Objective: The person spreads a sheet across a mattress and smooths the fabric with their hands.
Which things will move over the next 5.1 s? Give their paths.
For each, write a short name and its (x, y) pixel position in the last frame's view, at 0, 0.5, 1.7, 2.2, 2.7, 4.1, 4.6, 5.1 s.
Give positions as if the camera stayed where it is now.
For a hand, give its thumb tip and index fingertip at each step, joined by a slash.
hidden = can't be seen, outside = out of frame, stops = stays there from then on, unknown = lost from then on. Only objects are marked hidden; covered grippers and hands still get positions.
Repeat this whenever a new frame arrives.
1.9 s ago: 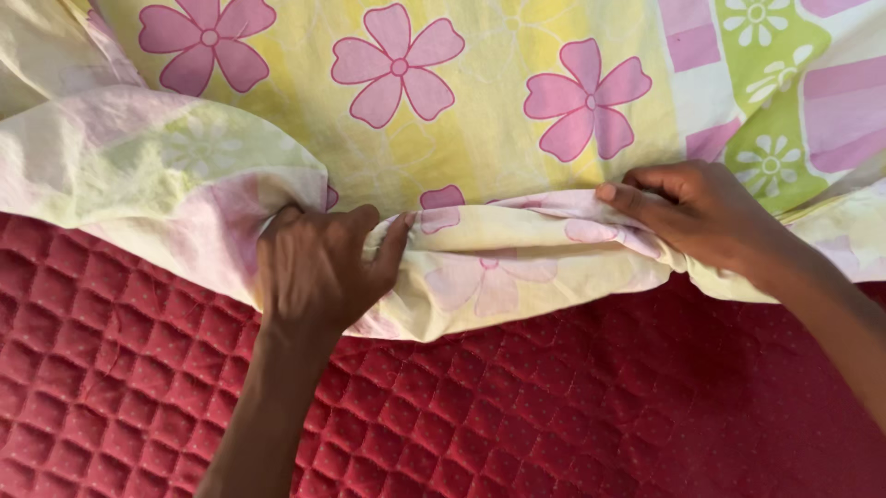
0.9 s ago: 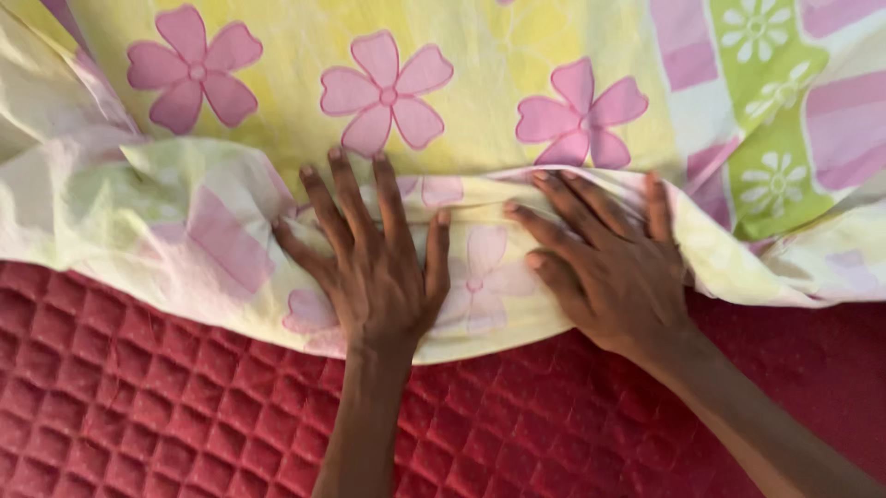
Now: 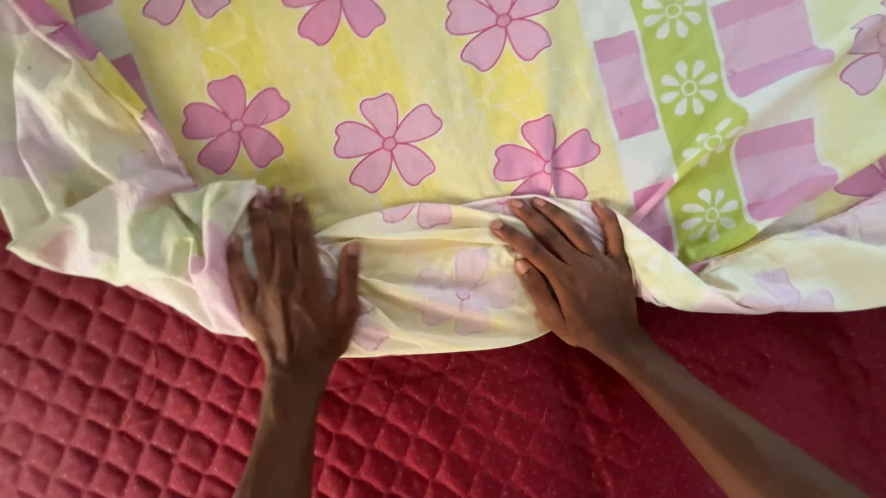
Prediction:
yellow and pink floral bedsheet: (443, 166) (429, 149) (572, 161) (577, 135) (549, 130) (552, 138) (557, 153) (555, 146)
left hand: (348, 240)/(297, 193) (340, 223)/(255, 174) (530, 182)/(471, 139) (535, 173)/(472, 132) stops
right hand: (520, 259)/(499, 219) (515, 258)/(495, 219) (555, 258)/(539, 208) (750, 259)/(734, 230) (739, 141)/(774, 125) (767, 156)/(764, 114) (649, 198)/(635, 157) (655, 158)/(658, 99)

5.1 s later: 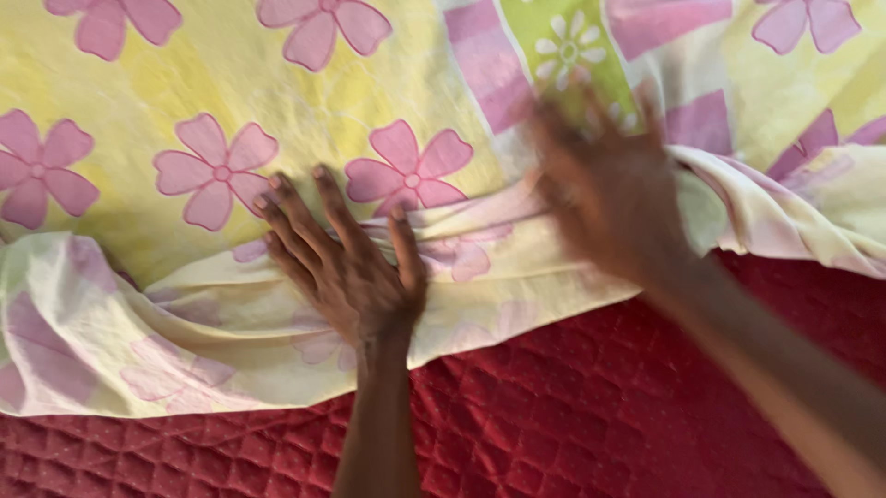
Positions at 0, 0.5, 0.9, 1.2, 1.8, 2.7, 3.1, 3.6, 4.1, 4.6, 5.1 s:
yellow and pink floral bedsheet: (415, 173) (364, 141) (349, 142) (385, 142) (401, 119) (555, 135) (627, 108) (629, 108) (625, 126) (618, 105) (627, 87)
left hand: (397, 204)/(315, 167) (395, 211)/(312, 170) (390, 214)/(307, 173) (387, 215)/(309, 171) (391, 212)/(309, 169) (602, 179)/(568, 145) (613, 169)/(573, 139) (602, 170)/(566, 139) (603, 169)/(571, 141) (789, 133)/(743, 106) (746, 122)/(717, 132)
right hand: (534, 174)/(527, 104) (507, 132)/(503, 61) (588, 199)/(586, 137) (601, 194)/(600, 141) (601, 186)/(602, 133) (627, 186)/(610, 137) (643, 195)/(630, 135) (702, 265)/(694, 206) (753, 243)/(761, 209) (746, 183)/(725, 187) (852, 234)/(820, 144)

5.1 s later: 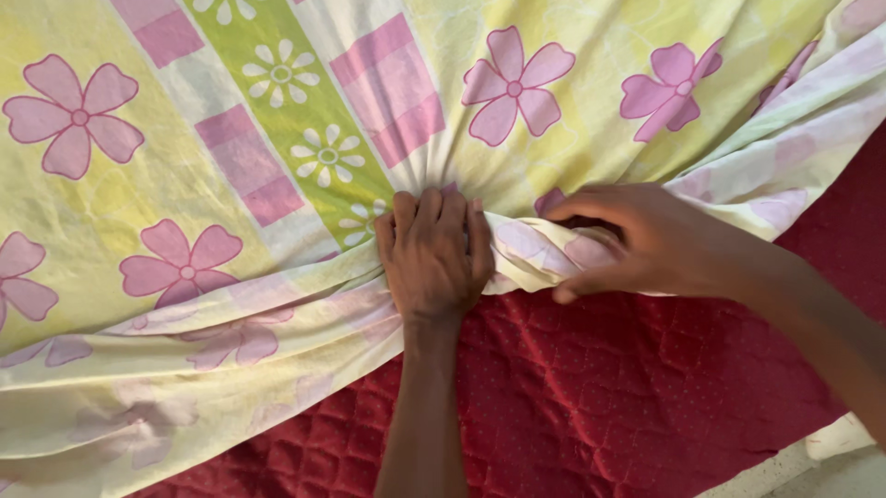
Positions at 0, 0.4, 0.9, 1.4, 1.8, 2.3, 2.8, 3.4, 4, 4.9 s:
yellow and pink floral bedsheet: (367, 180) (356, 173) (347, 165) (383, 145) (417, 129) (502, 101) (568, 71) (592, 79) (541, 111) (570, 64)
left hand: (475, 204)/(461, 211) (478, 205)/(463, 210) (475, 202)/(462, 211) (477, 199)/(466, 203) (616, 163)/(585, 165) (621, 157)/(606, 168) (624, 134)/(610, 154) (711, 194)/(679, 202) (622, 111)/(595, 141) (668, 89)/(602, 68)
right hand: (554, 301)/(543, 218) (636, 202)/(628, 204) (615, 186)/(642, 187) (587, 142)/(658, 178) (579, 144)/(652, 168) (603, 131)/(643, 186) (803, 197)/(786, 170) (829, 184)/(813, 159) (843, 104)/(815, 80) (788, 7)/(789, 4)

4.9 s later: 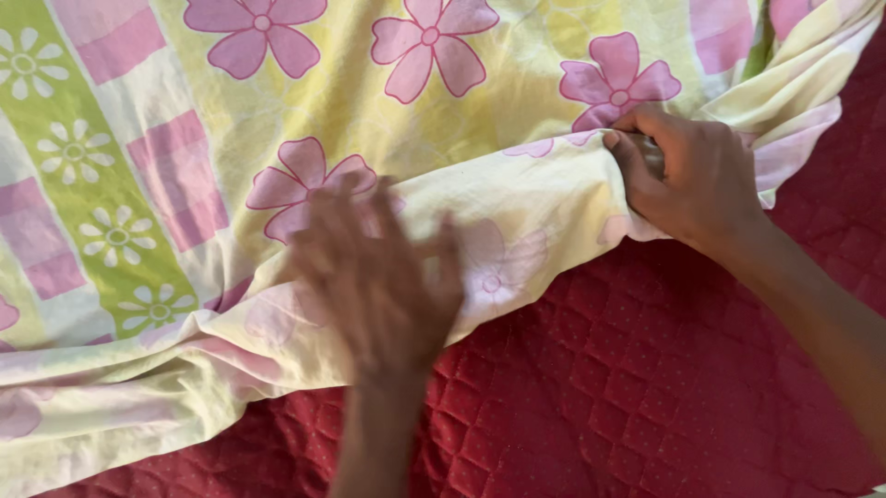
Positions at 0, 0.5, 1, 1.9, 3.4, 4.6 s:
yellow and pink floral bedsheet: (360, 173) (375, 163) (333, 173) (321, 186) (445, 113) (407, 122)
left hand: (445, 217)/(382, 185) (489, 229)/(436, 158) (368, 268)/(333, 209) (469, 205)/(452, 143) (475, 202)/(461, 144) (475, 201)/(461, 142)
right hand: (608, 139)/(619, 133) (492, 210)/(468, 172) (491, 208)/(466, 173) (494, 208)/(477, 168) (654, 175)/(651, 113) (830, 124)/(786, 106)

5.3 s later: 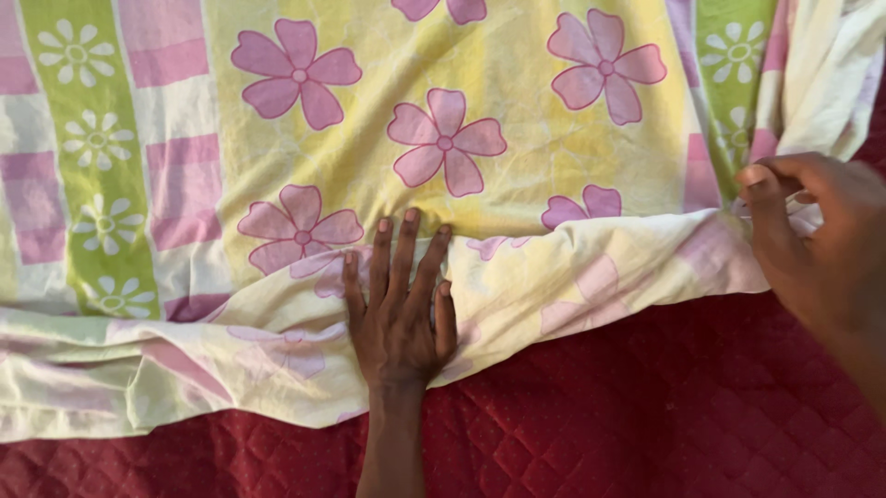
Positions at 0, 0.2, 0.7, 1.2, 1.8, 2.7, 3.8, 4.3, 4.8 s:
yellow and pink floral bedsheet: (401, 187) (405, 194) (413, 191) (421, 183) (450, 176) (457, 157) (471, 92) (541, 91) (597, 82)
left hand: (443, 282)/(441, 225) (437, 282)/(432, 222) (412, 266)/(405, 265) (521, 246)/(510, 213) (577, 241)/(550, 185) (569, 248)/(544, 192) (612, 241)/(586, 183) (700, 173)/(661, 117) (703, 166)/(675, 109)
right hand: (740, 175)/(745, 173) (615, 204)/(624, 201) (608, 196)/(622, 205) (605, 193)/(618, 198) (611, 203)/(623, 200) (837, 153)/(796, 209) (712, 129)/(746, 186) (724, 125)/(747, 183) (819, 99)/(794, 121)

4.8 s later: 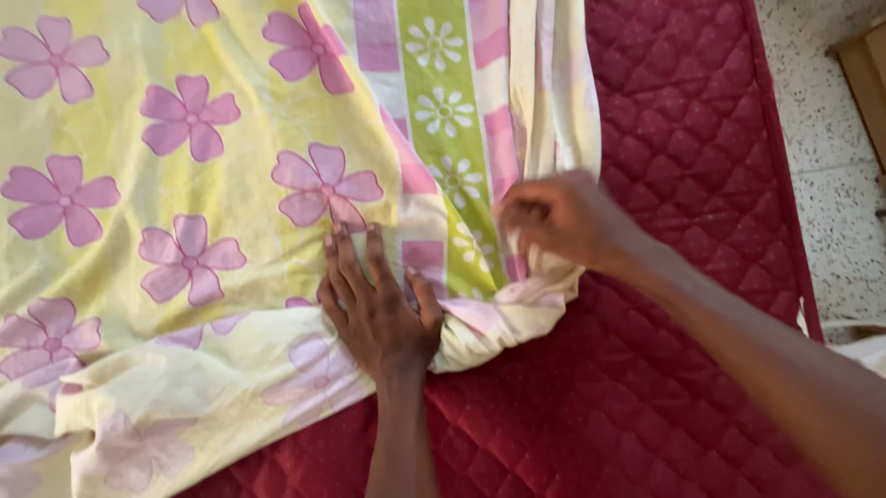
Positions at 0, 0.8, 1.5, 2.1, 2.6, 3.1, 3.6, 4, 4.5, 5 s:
yellow and pink floral bedsheet: (284, 208) (250, 203) (273, 238) (305, 239) (294, 222) (302, 234) (312, 233) (332, 192) (372, 156) (362, 193)
left hand: (412, 270)/(369, 225) (405, 268)/(359, 223) (402, 273)/(358, 227) (402, 270)/(362, 224) (400, 273)/(357, 224) (399, 274)/(353, 227) (396, 272)/(339, 229) (400, 268)/(344, 225) (406, 261)/(353, 224) (406, 270)/(352, 236)
right hand: (497, 212)/(507, 225) (505, 198)/(497, 138) (531, 211)/(499, 174) (481, 247)/(436, 211) (438, 271)/(393, 240) (443, 242)/(395, 206) (443, 171)/(413, 111) (441, 160)/(415, 99) (456, 157)/(426, 101) (530, 221)/(489, 190)

